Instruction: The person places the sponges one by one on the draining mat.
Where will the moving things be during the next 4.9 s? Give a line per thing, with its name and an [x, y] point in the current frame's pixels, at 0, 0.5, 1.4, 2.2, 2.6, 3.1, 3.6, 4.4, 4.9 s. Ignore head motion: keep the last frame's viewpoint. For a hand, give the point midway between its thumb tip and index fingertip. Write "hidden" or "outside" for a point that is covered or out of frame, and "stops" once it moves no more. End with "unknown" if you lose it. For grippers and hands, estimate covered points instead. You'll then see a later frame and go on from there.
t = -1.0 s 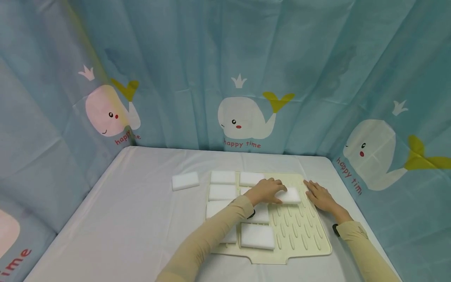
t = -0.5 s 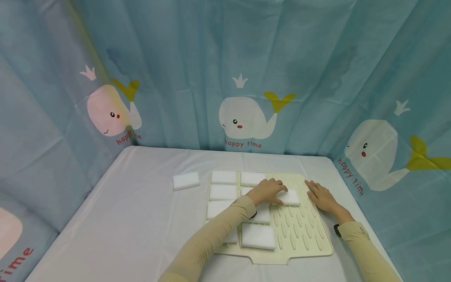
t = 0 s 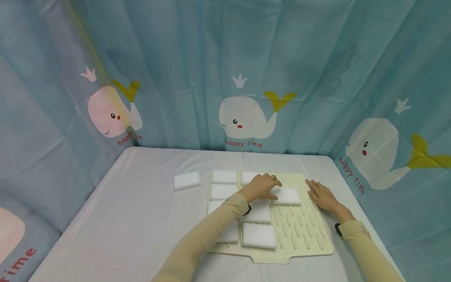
white rectangular sponge: [187, 181] [187, 181] [187, 181] [187, 181] [187, 181] [188, 181] [188, 181] [189, 180] [194, 175]
left hand: [277, 194] [264, 190] [245, 186] [222, 184] [208, 183] [194, 185] [182, 185] [176, 182] [181, 178]

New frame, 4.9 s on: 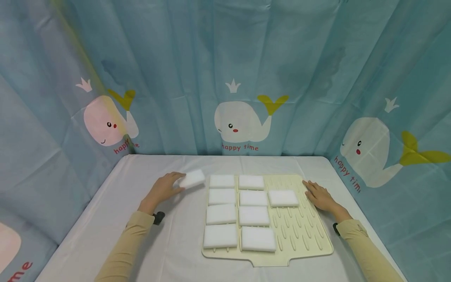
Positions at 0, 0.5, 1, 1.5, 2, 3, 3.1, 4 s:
white rectangular sponge: [191, 179] [202, 178] [215, 181] [226, 185] [239, 187] [272, 201] [275, 202] [291, 218]
left hand: [179, 183] [190, 183] [203, 185] [216, 188] [228, 191] [261, 205] [264, 206] [282, 220]

